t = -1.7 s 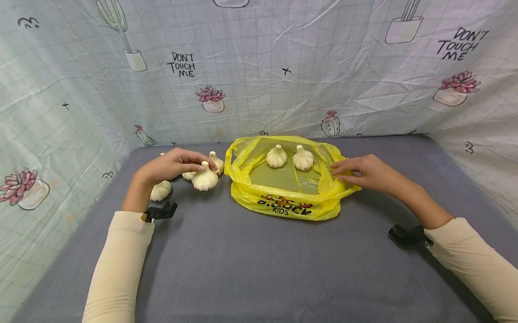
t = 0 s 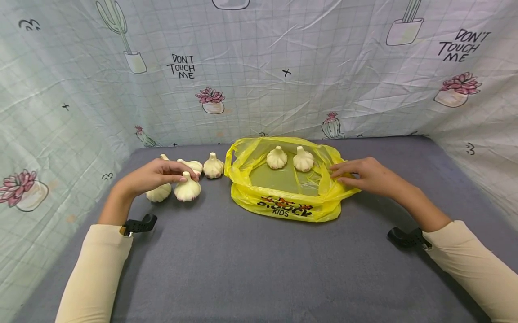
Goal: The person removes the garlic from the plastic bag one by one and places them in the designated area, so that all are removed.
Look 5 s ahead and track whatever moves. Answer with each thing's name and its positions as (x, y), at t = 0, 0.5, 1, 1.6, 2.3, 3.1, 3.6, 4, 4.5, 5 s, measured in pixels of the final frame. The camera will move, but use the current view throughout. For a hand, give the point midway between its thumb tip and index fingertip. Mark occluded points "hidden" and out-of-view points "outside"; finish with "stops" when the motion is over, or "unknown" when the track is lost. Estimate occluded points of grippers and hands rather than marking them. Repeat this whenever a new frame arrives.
left hand: (189, 180) (186, 182) (184, 181) (185, 182) (187, 180) (188, 179) (199, 168) (218, 163) (242, 159) (260, 157)

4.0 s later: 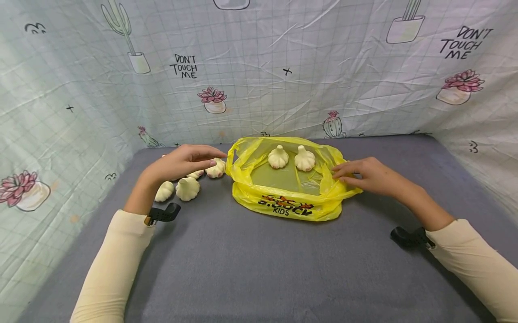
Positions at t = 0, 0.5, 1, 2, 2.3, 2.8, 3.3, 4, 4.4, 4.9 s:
white garlic bulb: (278, 158) (278, 158) (278, 158) (278, 158) (279, 159) (278, 159) (277, 159) (275, 158) (265, 158) (249, 162)
left hand: (219, 162) (243, 158) (260, 156) (278, 148) (283, 150) (281, 152) (279, 152) (275, 147) (265, 148) (251, 154)

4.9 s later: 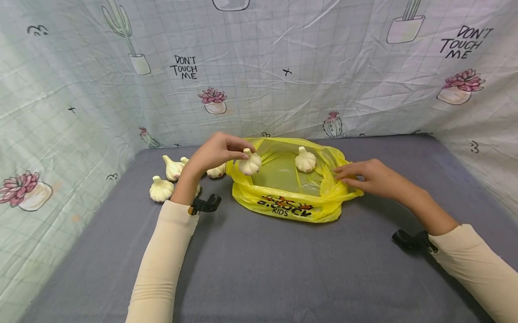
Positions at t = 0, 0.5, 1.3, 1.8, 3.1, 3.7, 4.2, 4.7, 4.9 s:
white garlic bulb: (249, 162) (238, 165) (222, 174) (214, 179) (205, 180) (207, 184) stops
left hand: (251, 154) (239, 157) (222, 167) (214, 171) (204, 174) (206, 178) stops

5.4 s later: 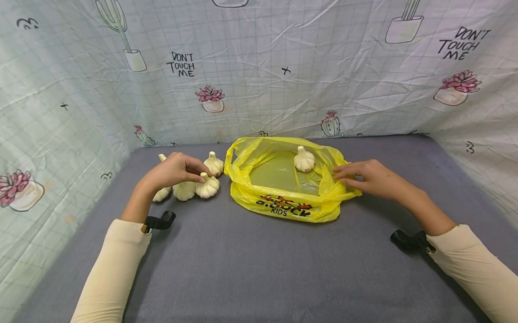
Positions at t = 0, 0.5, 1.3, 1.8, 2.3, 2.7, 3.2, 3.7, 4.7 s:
left hand: (206, 180) (206, 179) (207, 178) (210, 177) (226, 171) (235, 166) (253, 162) (271, 157) (293, 147)

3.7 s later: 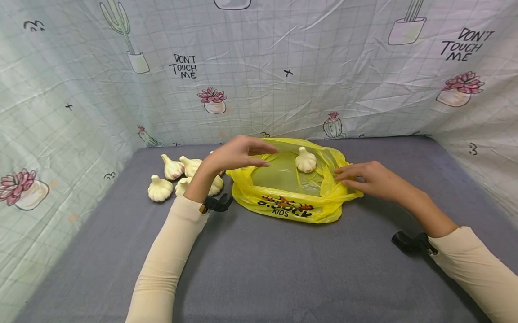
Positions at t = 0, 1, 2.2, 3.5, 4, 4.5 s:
white garlic bulb: (305, 161) (305, 161) (304, 161) (301, 163) (283, 165) (269, 169)
left hand: (273, 159) (295, 149) (303, 151) (303, 154) (284, 159) (268, 163)

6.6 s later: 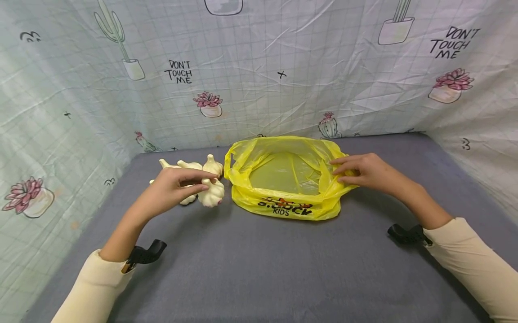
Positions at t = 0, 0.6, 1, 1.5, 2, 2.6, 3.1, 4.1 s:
white garlic bulb: (211, 193) (204, 198) (191, 198) (177, 197) (168, 203) (158, 208) (155, 211) (157, 213)
left hand: (209, 185) (203, 189) (191, 190) (177, 189) (168, 194) (157, 201) (152, 204) (151, 208)

